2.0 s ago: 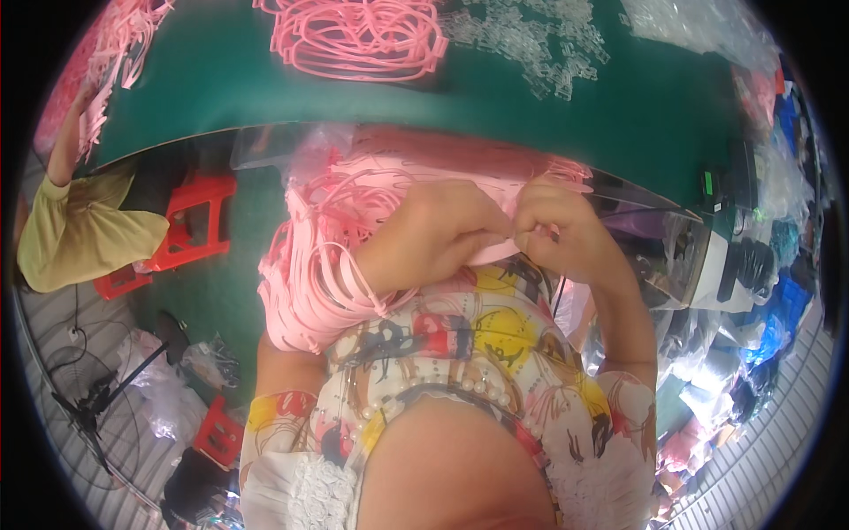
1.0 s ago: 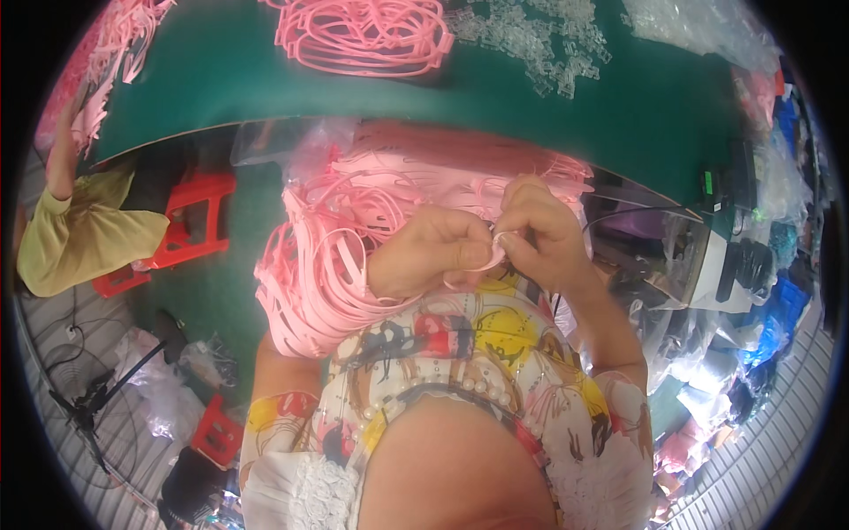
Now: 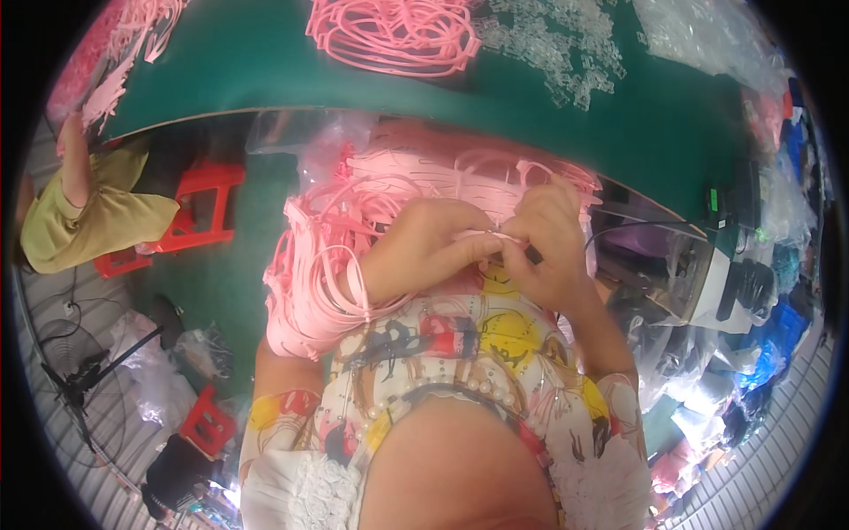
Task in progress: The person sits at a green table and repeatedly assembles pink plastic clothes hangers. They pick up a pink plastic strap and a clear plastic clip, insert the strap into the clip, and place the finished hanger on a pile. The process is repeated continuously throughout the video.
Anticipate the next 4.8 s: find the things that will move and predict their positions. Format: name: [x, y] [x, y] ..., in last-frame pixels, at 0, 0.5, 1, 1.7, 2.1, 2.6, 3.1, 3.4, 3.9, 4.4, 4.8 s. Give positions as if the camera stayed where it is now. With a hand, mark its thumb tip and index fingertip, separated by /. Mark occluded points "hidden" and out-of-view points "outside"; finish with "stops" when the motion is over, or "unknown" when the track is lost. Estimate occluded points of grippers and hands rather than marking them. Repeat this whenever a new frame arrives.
pink plastic goggle-shaped frame: [494, 170] [476, 185] [460, 201] [463, 174] [467, 191] [488, 222] [463, 226] [457, 231] [358, 169] [281, 257] hidden
light pink strap: [494, 236] [489, 230] [492, 247] [473, 230] [480, 225] [459, 221] [431, 233] [429, 239] [365, 192] [285, 271] hidden
clear plastic clip: hidden hidden hidden hidden [488, 225] [464, 220] [435, 232] [437, 237] [359, 170] hidden hidden
bunch of pink frames with straps: [321, 273] [329, 278] [332, 278] [321, 280] [316, 280] [298, 292] [284, 308] [283, 316] [276, 327] [298, 290] [320, 280]
left hand: [492, 247]/[487, 240] [478, 234]/[478, 223] [480, 253]/[486, 236] [459, 216]/[466, 247] [455, 210]/[469, 238] [436, 220]/[447, 231] [407, 238]/[423, 248] [401, 249]/[418, 254] [350, 205]/[383, 180] [408, 183]/[420, 179] [474, 281]/[492, 270]
right hand: [504, 243]/[510, 235] [496, 237]/[499, 233] [498, 239]/[498, 250] [485, 227]/[487, 221] [500, 236]/[494, 218] [460, 246]/[445, 205] [430, 255]/[418, 219] [430, 261]/[417, 228] [434, 226]/[423, 182] [295, 296]/[299, 295] [346, 164]/[349, 151]

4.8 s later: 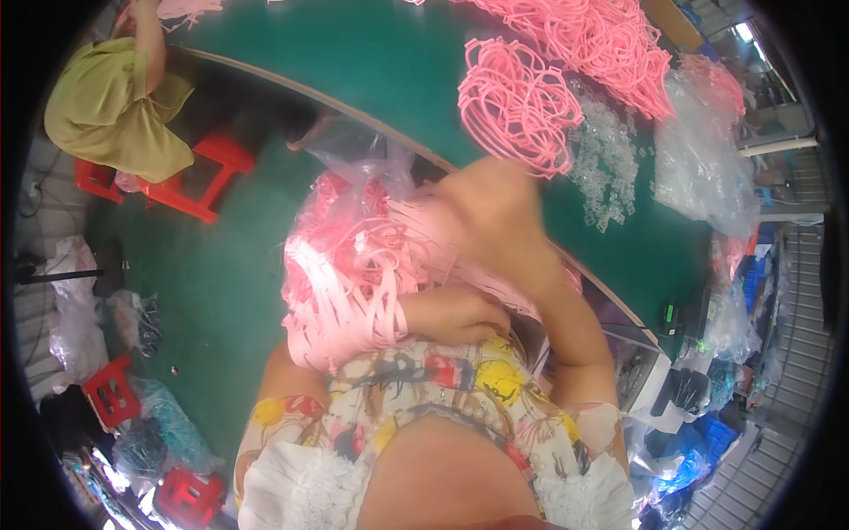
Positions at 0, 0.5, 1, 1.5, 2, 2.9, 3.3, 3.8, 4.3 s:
pink plastic goggle-shaped frame: [511, 143] [513, 147] [492, 216] [466, 293] [498, 321] [501, 326] [514, 322] [509, 308] [478, 289]
light pink strap: hidden hidden hidden hidden hidden hidden [534, 296] [534, 310] [494, 283]
bunch of pink frames with straps: [345, 294] [343, 293] [351, 309] [363, 318] [370, 306] [349, 303] [358, 298] [354, 299] [341, 307]
left hand: [488, 334]/[501, 330] [494, 297]/[504, 289] [466, 286]/[492, 267] [444, 285]/[455, 277] [476, 313]/[489, 309] [489, 319]/[496, 315] [504, 313]/[509, 310] [496, 295]/[505, 292] [467, 274]/[478, 274]
right hand: [445, 206]/[455, 197] [569, 177]/[564, 162] [494, 289]/[493, 274] [528, 313]/[532, 301] [537, 309]/[543, 299] [539, 307]/[542, 301] [542, 315]/[541, 307] [552, 332]/[543, 328] [504, 282]/[492, 284]

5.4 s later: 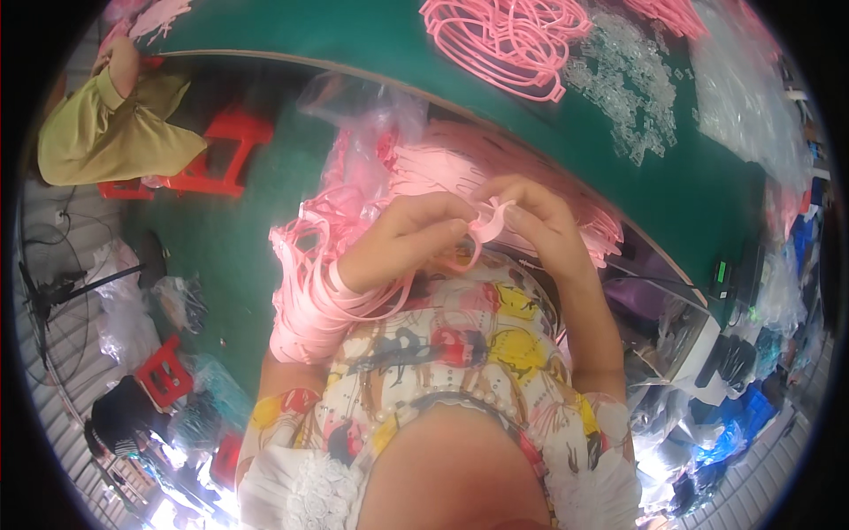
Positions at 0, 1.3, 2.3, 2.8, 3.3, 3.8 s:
light pink strap: [491, 225] [494, 240] [492, 252] [515, 258] [518, 265] [515, 242]
clear plastic clip: hidden hidden hidden hidden [615, 159] [522, 216]
bunch of pink frames with straps: [322, 281] [328, 275] [327, 273] [334, 261] [336, 267] [330, 269]
left hand: [463, 225]/[477, 224] [463, 252]/[460, 261] [468, 265]/[458, 266] [484, 270]/[485, 268] [490, 278]/[493, 275] [492, 263]/[495, 259]
right hand: [506, 208]/[498, 213] [531, 225]/[513, 216] [516, 249]/[509, 224] [576, 202]/[578, 189] [613, 162]/[622, 157] [532, 217]/[528, 208]

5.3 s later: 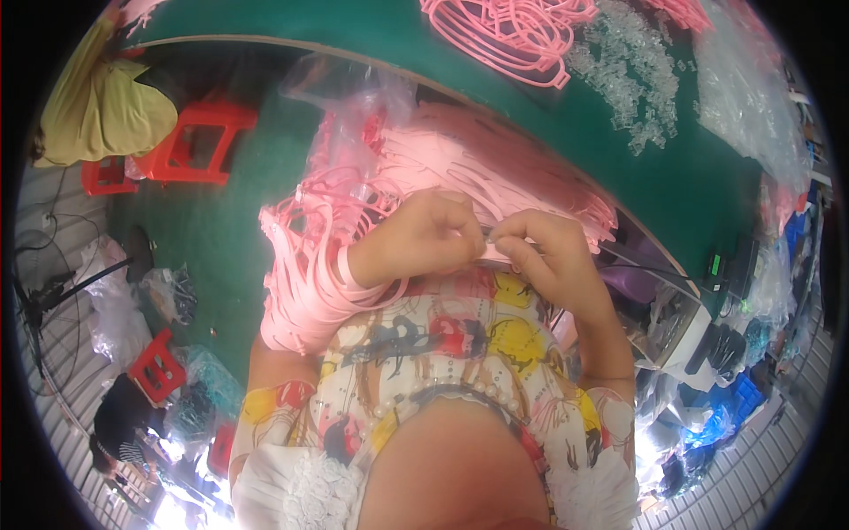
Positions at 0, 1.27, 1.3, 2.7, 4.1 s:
light pink strap: [491, 249] [476, 250] [475, 253] [480, 211] [478, 220]
clear plastic clip: [487, 235] [481, 248] [479, 250] [484, 211] [475, 217]
left hand: [471, 252]/[473, 257] [463, 244]/[473, 233] [461, 248]/[472, 236] [482, 222]/[472, 207] [462, 222]/[465, 211]
right hand: [503, 247]/[501, 239] [490, 248]/[480, 239] [489, 251]/[479, 240] [499, 219]/[501, 211] [490, 222]/[490, 239]

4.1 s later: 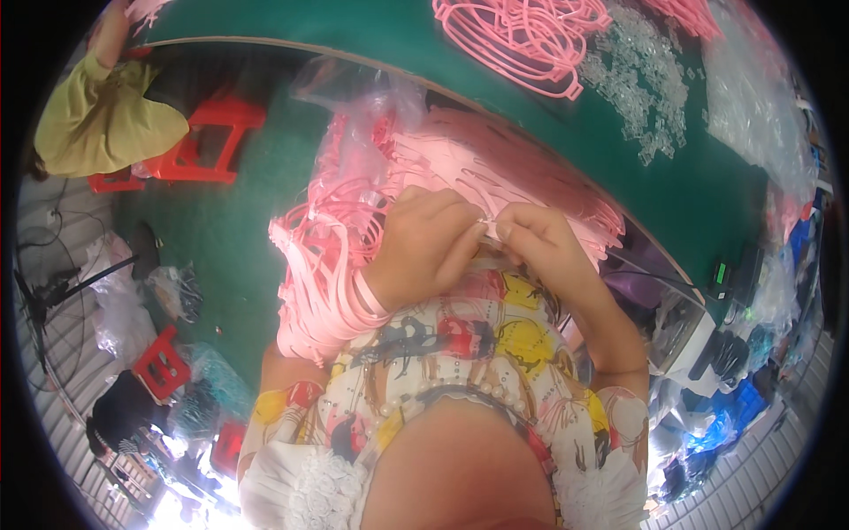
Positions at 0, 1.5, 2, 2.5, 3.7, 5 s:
pink plastic goggle-shaped frame: hidden [590, 166] [676, 200] [521, 204] [519, 226] [578, 248]
light pink strap: [490, 228] [529, 212] [511, 216] [518, 216] [499, 230] [519, 233]
clear plastic clip: [487, 225] [685, 245] hidden hidden hidden hidden
bunch of pink frames with straps: [324, 281] [331, 282] [336, 268] [327, 280] [335, 279] [322, 274]
left hand: [474, 230]/[477, 219] [464, 193]/[488, 212] [381, 145]/[401, 127] [454, 163]/[482, 187] [476, 193]/[511, 205] [490, 232]/[486, 248]
right hand: [502, 231]/[501, 247] [692, 260]/[662, 207] [733, 288]/[720, 277] [558, 250]/[577, 190] [505, 245]/[529, 180] [542, 251]/[541, 231]

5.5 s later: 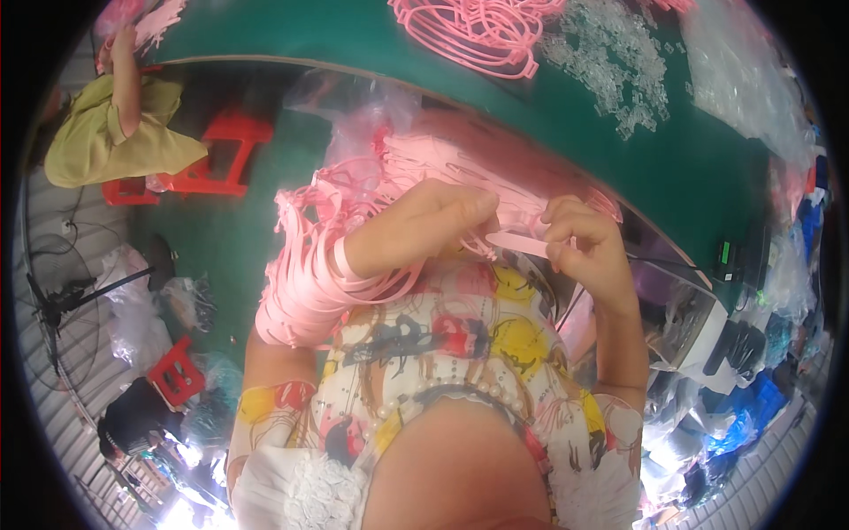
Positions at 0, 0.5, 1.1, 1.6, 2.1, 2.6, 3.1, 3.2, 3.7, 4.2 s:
pink plastic goggle-shaped frame: [480, 248] [517, 271] [577, 256] [579, 260] [580, 262] [580, 265] [600, 267] [602, 266] hidden hidden
light pink strap: [519, 244] [521, 248] [525, 254] [529, 246] [528, 249] [528, 252] [553, 248] [552, 251] [553, 261] [542, 256]
clear plastic clip: hidden hidden hidden hidden hidden hidden [566, 228] [567, 240] [569, 253] [561, 249]
bunch of pink frames with straps: [318, 262] [323, 262] [337, 240] [415, 191] [414, 192] [404, 192] [377, 209] [374, 211] [378, 220] [374, 224]
left hand: [490, 197]/[486, 237] [490, 260]/[476, 247] [523, 220]/[523, 202] [586, 108]/[579, 94] [587, 125]/[599, 112] [573, 135]/[583, 120] [558, 224]/[561, 220] [555, 234]/[559, 232] [545, 247]/[564, 242] [550, 244]/[552, 245]
right hand: [549, 251]/[548, 249] [556, 257]/[555, 255] [555, 263]/[557, 260] [559, 262]/[559, 258] [559, 265]/[559, 261] [559, 267]/[562, 263] [578, 259]/[584, 257] [579, 256]/[585, 258] [574, 261]/[577, 262] [565, 257]/[563, 259]

